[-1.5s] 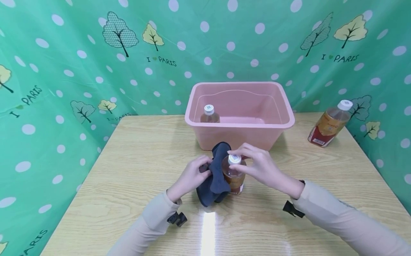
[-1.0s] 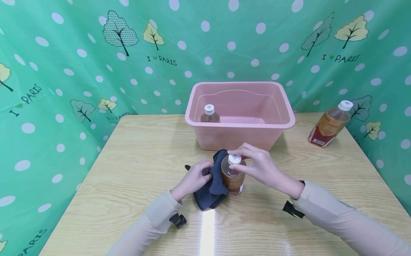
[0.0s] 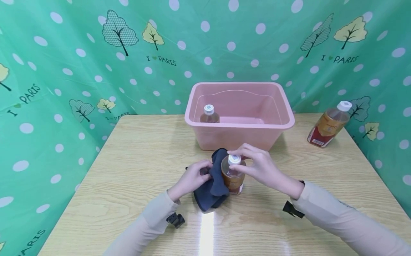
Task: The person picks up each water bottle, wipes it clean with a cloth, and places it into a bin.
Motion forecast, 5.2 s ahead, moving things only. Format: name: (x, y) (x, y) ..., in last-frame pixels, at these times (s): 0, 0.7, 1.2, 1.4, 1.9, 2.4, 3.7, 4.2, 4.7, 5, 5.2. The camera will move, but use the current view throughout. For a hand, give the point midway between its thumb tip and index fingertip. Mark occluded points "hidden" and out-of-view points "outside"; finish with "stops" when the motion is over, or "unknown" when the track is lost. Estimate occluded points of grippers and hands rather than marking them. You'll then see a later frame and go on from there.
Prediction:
dark gray cloth: (213, 183) (215, 179) (213, 184) (212, 186) (211, 189) (207, 188) (205, 188) (209, 183) (215, 178) stops
left hand: (210, 174) (210, 171) (211, 174) (211, 175) (210, 178) (206, 178) (202, 179) (204, 174) (209, 169) stops

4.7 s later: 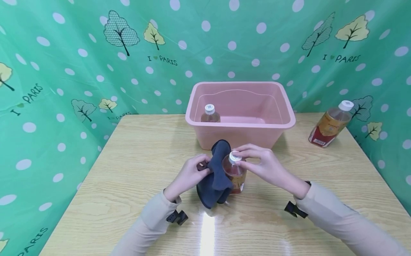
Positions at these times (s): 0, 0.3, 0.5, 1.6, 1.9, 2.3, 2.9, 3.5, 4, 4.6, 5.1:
dark gray cloth: (215, 177) (217, 177) (217, 177) (213, 187) (212, 190) (212, 189) (216, 180) (217, 179) (215, 184) (213, 188) (213, 187)
left hand: (209, 168) (210, 168) (210, 169) (211, 177) (210, 179) (211, 179) (211, 173) (211, 171) (212, 175) stops

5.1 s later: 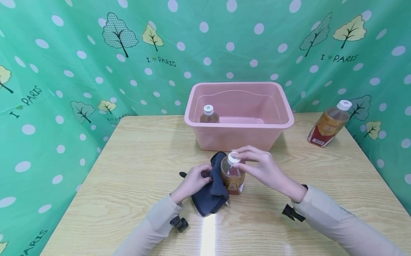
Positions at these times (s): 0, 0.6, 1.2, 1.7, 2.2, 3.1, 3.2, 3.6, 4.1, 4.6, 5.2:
dark gray cloth: (213, 187) (215, 181) (215, 182) (213, 187) (212, 190) (214, 181) (215, 179) (215, 177) (214, 181) (213, 187) (212, 189)

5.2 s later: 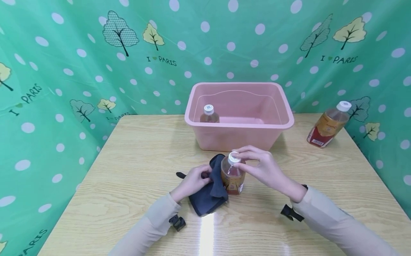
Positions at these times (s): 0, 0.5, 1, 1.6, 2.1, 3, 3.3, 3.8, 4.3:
dark gray cloth: (211, 189) (207, 187) (206, 187) (206, 186) (208, 184) (217, 179) (218, 179) (217, 181) (215, 186)
left hand: (210, 179) (203, 177) (201, 178) (201, 178) (202, 177) (211, 172) (211, 172) (212, 174) (212, 177)

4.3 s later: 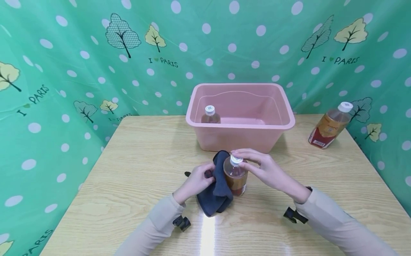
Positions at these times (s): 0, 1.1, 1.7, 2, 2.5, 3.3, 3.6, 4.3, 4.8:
dark gray cloth: (216, 186) (216, 187) (218, 179) (219, 178) (218, 183) (215, 189) (215, 189) (218, 183) (219, 178)

